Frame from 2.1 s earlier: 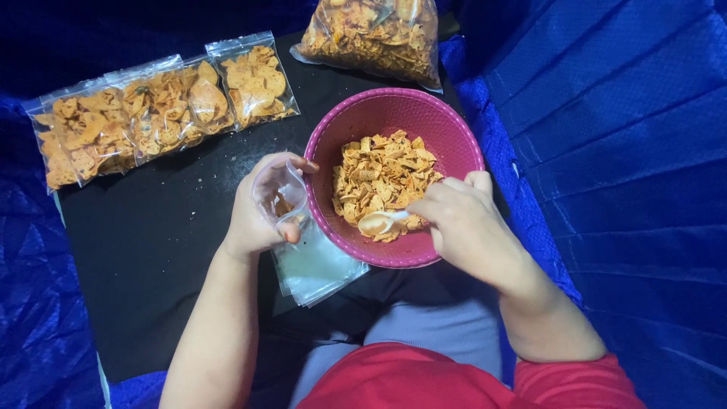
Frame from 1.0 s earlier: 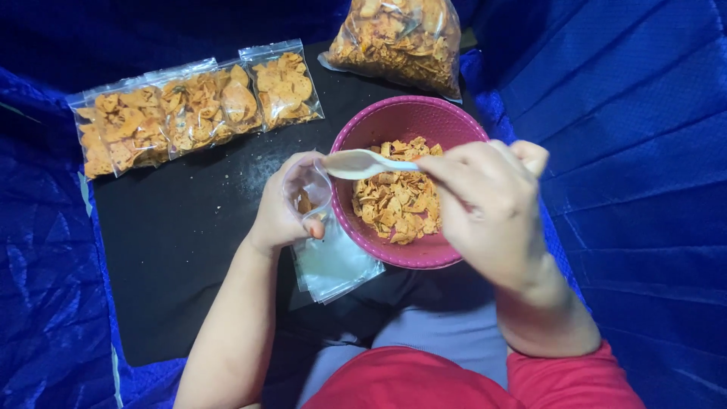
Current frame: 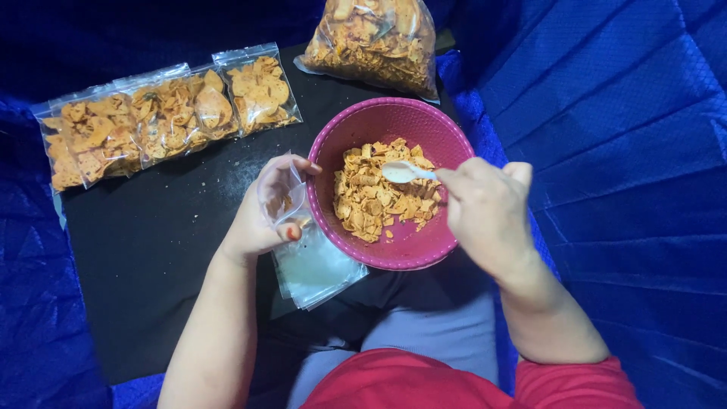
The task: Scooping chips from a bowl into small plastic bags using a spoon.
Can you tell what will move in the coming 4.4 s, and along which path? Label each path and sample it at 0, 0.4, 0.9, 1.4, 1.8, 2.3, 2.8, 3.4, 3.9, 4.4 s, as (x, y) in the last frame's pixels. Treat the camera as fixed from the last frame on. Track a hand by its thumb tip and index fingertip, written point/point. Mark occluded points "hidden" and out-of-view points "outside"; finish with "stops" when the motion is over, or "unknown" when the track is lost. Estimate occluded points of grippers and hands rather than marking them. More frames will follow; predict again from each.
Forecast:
white plastic spoon: (423, 174) (403, 181) (414, 170) (429, 164) (433, 179) (430, 173) (404, 183) (395, 188) (383, 175) (375, 169)
left hand: (308, 248)/(311, 164) (301, 247)/(309, 166) (311, 238)/(312, 164) (317, 235)/(314, 162) (320, 232)/(316, 163) (321, 231)/(318, 164) (320, 236)/(318, 167) (319, 241)/(317, 171) stops
right hand: (449, 182)/(434, 182) (434, 190)/(415, 185) (442, 181)/(429, 174) (456, 174)/(442, 170) (462, 185)/(445, 182) (455, 181)/(442, 176) (425, 191)/(413, 184) (421, 191)/(406, 189) (429, 186)/(404, 178) (416, 175)/(394, 173)

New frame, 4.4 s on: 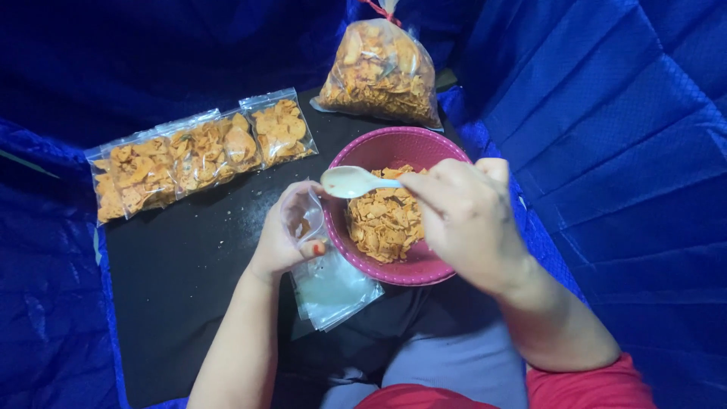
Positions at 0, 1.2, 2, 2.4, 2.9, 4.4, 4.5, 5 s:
white plastic spoon: (382, 183) (421, 209) (362, 186) (371, 185) (411, 194) (412, 199) (398, 194) (332, 197)
right hand: (420, 187)/(399, 185) (446, 209)/(436, 207) (396, 189)/(379, 186) (407, 190)/(391, 182) (432, 195)/(426, 196) (441, 199)/(430, 193) (428, 193)/(417, 188) (360, 189)/(352, 189)

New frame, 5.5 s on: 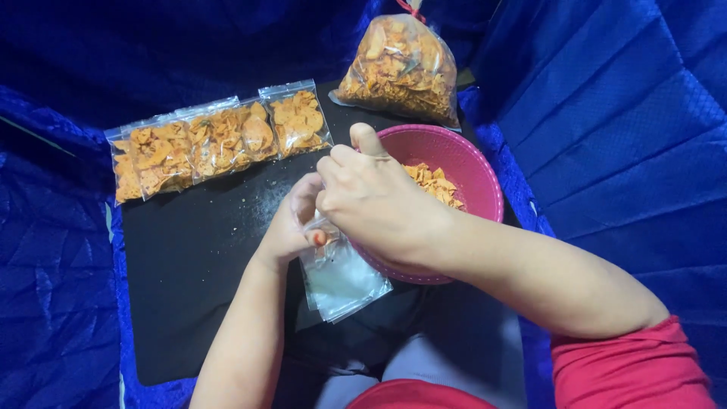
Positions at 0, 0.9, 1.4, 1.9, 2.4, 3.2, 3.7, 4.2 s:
white plastic spoon: (399, 197) (450, 209) (461, 229) stops
small clear zip bag partly filled with chips: (316, 218) (280, 226) (348, 320) (429, 324) (408, 337) (413, 332) (405, 323) (403, 319)
left hand: (325, 243)/(336, 183) (252, 232)/(285, 169) (334, 334)/(310, 259) outside/(403, 336) (415, 364)/(410, 335) (411, 360)/(409, 327) (394, 339)/(387, 310) (414, 362)/(394, 304)
right hand: (334, 197)/(337, 193) (483, 218)/(468, 213) (404, 392)/(404, 306) (435, 362)/(423, 315) (436, 374)/(418, 335) (427, 356)/(416, 321) (424, 357)/(411, 312) (429, 352)/(417, 306)

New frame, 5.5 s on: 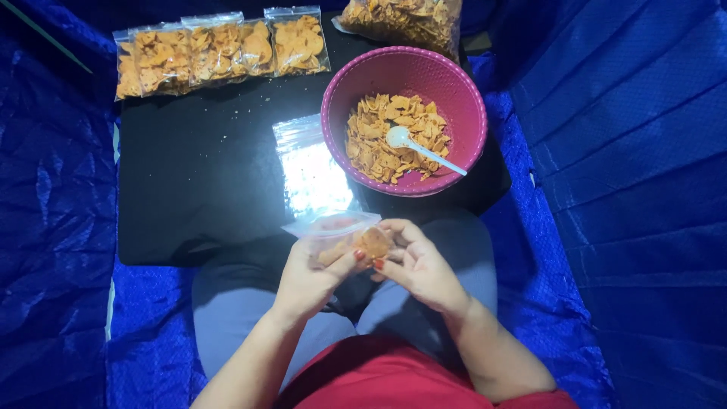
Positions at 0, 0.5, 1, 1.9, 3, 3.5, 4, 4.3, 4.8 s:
small clear zip bag partly filled with chips: (343, 241) (323, 217) (301, 173) (334, 221) (356, 239) (349, 241) (351, 260) (349, 310) (326, 274)
left hand: (365, 250)/(360, 227) (328, 234)/(317, 202) (320, 180)/(299, 165) (331, 265)/(324, 217) (345, 263)/(342, 239) (343, 260)/(345, 233) (342, 283)/(337, 231) (302, 372)/(378, 256) (331, 305)/(340, 251)
right hand: (371, 263)/(374, 224) (362, 254)/(373, 199) (349, 252)/(351, 202) (354, 263)/(350, 220) (361, 272)/(360, 243) (368, 256)/(362, 239) (374, 263)/(366, 250) (379, 308)/(361, 293) (369, 283)/(346, 259)

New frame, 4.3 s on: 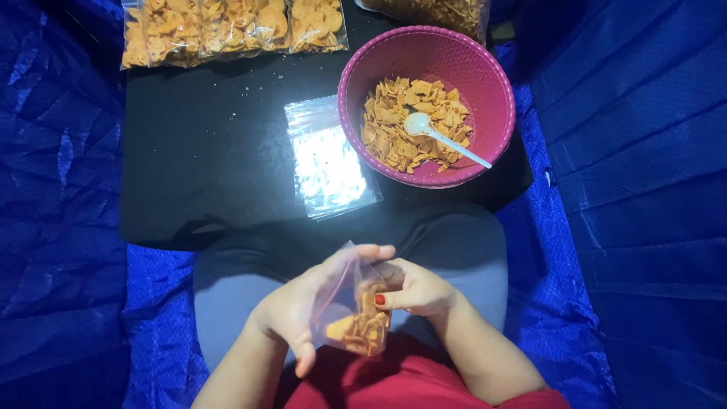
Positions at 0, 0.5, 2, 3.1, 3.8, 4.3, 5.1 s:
white plastic spoon: (445, 140) (445, 140) (428, 144) (374, 126) hidden hidden (464, 156)
small clear zip bag partly filled with chips: (352, 307) (330, 267) (311, 140) (317, 142) (300, 148) (300, 151) (264, 160)
left hand: (301, 374)/(387, 253) (335, 303)/(347, 245) (343, 165)/(312, 109) (346, 169)/(317, 104) (323, 194)/(290, 89) (318, 171)/(304, 145) (264, 159)/(292, 186)
right hand: (382, 305)/(364, 288) (374, 279)/(351, 251) (459, 144)/(449, 148) (410, 117)/(403, 127) (326, 95)/(325, 110) (343, 103)/(343, 115) (460, 194)/(447, 171)

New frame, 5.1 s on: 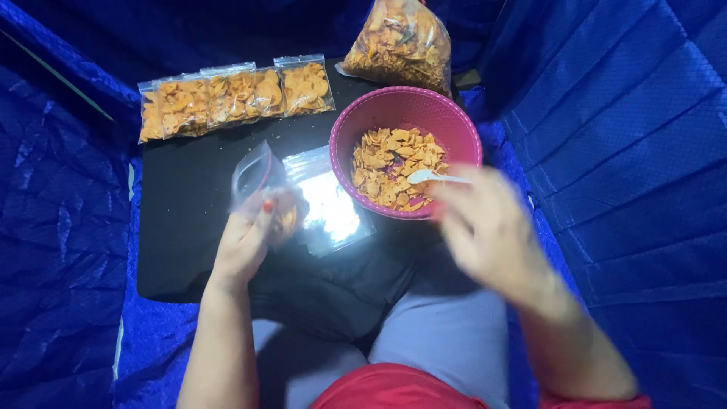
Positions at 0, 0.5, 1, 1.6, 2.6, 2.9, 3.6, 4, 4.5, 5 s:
white plastic spoon: (444, 178) (462, 175) stops
small clear zip bag partly filled with chips: (268, 195) (378, 281) (383, 277) (372, 270) (371, 274) (370, 269) (375, 268) (381, 281) stops
left hand: (268, 195)/(294, 217) (323, 311)/(370, 274) (373, 314)/(367, 272) (375, 312)/(368, 274) (373, 293)/(365, 282) (384, 305)/(376, 274) (371, 299)/(371, 273) (370, 308)/(371, 269) (360, 297)/(359, 280) (357, 294)/(352, 286)
right hand: (442, 210)/(428, 190) (398, 265)/(400, 267) (385, 327)/(390, 258) (381, 302)/(378, 284) (379, 302)/(377, 280) (384, 287)/(381, 272) (376, 308)/(378, 276) (384, 285)/(375, 276) (397, 275)/(379, 270) (399, 272)/(381, 250)

